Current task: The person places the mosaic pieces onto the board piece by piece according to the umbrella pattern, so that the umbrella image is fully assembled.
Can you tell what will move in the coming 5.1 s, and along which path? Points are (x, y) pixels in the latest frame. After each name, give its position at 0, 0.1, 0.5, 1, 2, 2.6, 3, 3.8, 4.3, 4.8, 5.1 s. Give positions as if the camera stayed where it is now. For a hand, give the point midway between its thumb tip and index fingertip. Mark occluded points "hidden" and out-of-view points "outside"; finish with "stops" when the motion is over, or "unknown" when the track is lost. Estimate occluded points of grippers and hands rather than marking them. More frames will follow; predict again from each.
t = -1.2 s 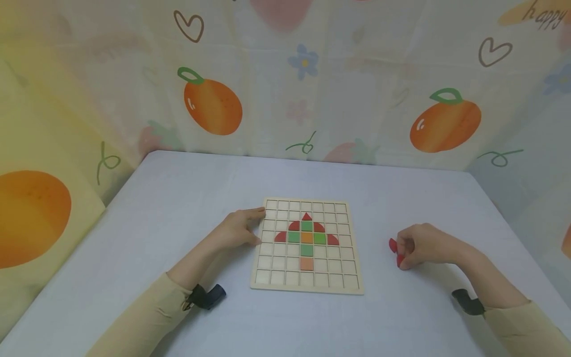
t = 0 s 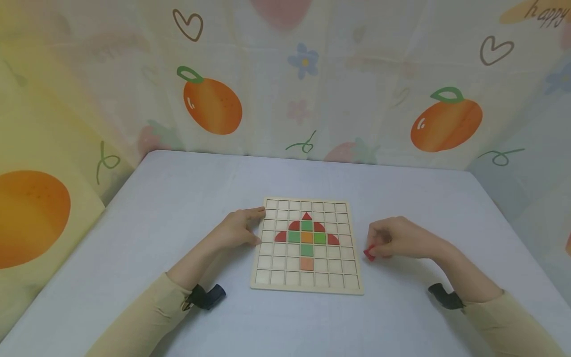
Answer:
red quarter-circle mosaic piece: (369, 254) (366, 254) (352, 253) (332, 255) (309, 275) stops
right hand: (364, 253) (362, 252) (350, 252) (330, 255) (309, 272) (307, 274) stops

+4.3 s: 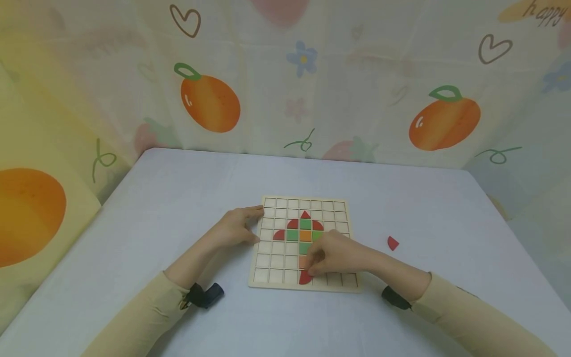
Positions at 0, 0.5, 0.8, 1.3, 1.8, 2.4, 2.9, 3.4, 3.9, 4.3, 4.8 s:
red quarter-circle mosaic piece: (393, 243) (393, 243) (393, 243) (393, 243) (393, 243) (393, 243) (392, 243) (393, 242) (389, 241) (385, 241) (372, 234)
right hand: (302, 273) (300, 270) (302, 272) (302, 268) (347, 231) (381, 237) (384, 241) (385, 244) (383, 242) (381, 243) (369, 236)

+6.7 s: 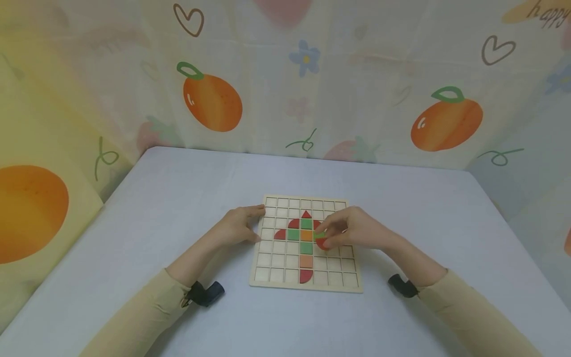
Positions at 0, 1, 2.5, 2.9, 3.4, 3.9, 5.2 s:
red quarter-circle mosaic piece: (323, 244) (292, 265) (291, 276) stops
right hand: (314, 240) (286, 259) (288, 269) (287, 266) stops

